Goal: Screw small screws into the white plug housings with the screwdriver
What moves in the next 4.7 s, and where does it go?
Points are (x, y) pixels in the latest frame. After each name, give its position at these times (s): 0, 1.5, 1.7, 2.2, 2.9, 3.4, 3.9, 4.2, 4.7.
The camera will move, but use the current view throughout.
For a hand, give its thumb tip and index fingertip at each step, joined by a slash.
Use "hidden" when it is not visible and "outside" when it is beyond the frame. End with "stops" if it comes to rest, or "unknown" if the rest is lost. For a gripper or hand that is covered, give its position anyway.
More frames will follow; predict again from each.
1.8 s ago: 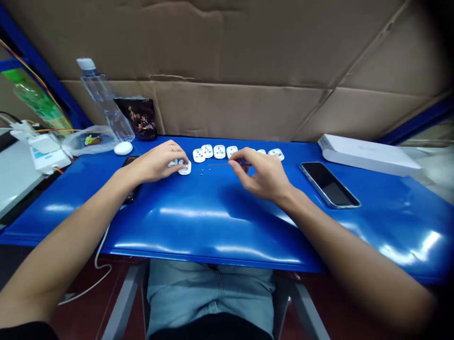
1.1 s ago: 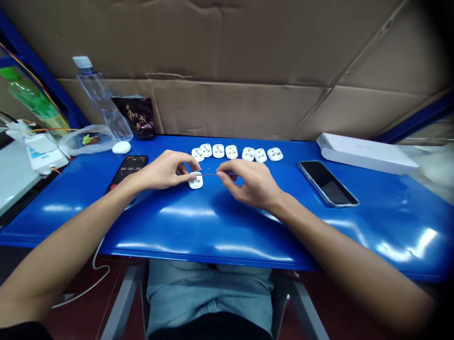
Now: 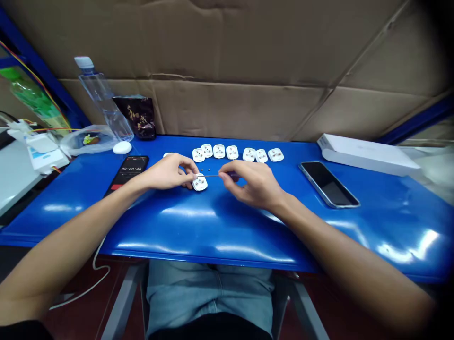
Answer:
white plug housing: (200, 183) (200, 184) (201, 185) (203, 186) (206, 190) stops
left hand: (200, 180)/(199, 179) (199, 182)/(200, 181) (200, 182)/(201, 181) (198, 184)/(202, 182) (200, 187)/(205, 185) (206, 190)/(206, 186) (213, 191)/(208, 184) stops
right hand: (222, 176)/(220, 178) (221, 176)/(218, 179) (220, 176)/(219, 178) (220, 177)/(217, 174) (219, 178)/(210, 174) (219, 179)/(211, 176) (219, 175)/(220, 172) (223, 175)/(220, 178) (226, 175)/(218, 176)

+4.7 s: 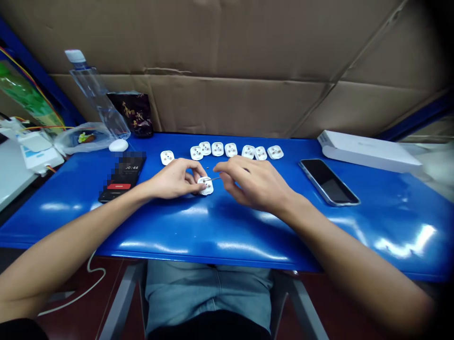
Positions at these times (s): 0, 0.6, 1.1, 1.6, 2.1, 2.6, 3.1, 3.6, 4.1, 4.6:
right hand: (224, 174)/(217, 174) (229, 175)/(215, 162) (226, 173)/(217, 170) (222, 175)/(217, 170) (221, 176)/(216, 168) (222, 177)/(216, 170) (218, 179)/(216, 174) (221, 178)/(214, 172) (224, 176)/(214, 169) (225, 173)/(215, 166)

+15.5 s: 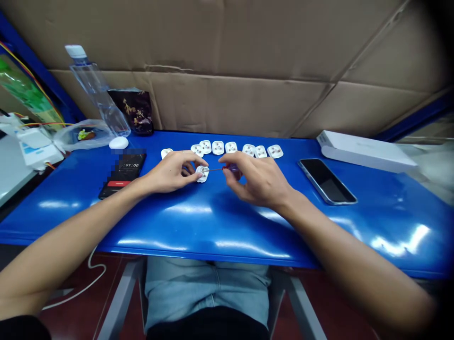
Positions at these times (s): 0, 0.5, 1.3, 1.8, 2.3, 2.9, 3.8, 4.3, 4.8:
white plug housing: (202, 174) (202, 174) (192, 191) (189, 192) (189, 192) (191, 190) (194, 185) (196, 180) (196, 179)
small screwdriver: (226, 169) (231, 175) (229, 179) (227, 164) (227, 160) (224, 187) (223, 179) (224, 173) (224, 171)
left hand: (207, 175)/(207, 168) (205, 174)/(206, 170) (202, 179)/(199, 181) (205, 173)/(203, 174) (205, 172)/(209, 169) (191, 199)/(198, 190) (196, 195)/(197, 185) (202, 191)/(199, 182) (201, 190)/(198, 181)
right hand: (227, 169)/(220, 163) (231, 170)/(226, 170) (228, 173)/(220, 172) (226, 164)/(221, 162) (227, 162)/(223, 158) (222, 185)/(217, 187) (224, 178)/(218, 181) (223, 173)/(216, 174) (224, 172)/(218, 173)

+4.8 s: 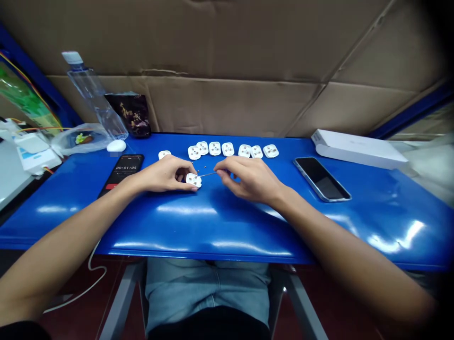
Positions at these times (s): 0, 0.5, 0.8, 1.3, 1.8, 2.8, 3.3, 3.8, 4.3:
right hand: (220, 172)/(214, 174) (218, 170)/(215, 167) (217, 167)/(215, 161) (217, 173)/(207, 170) (217, 175)/(209, 178) (223, 178)/(209, 174) stops

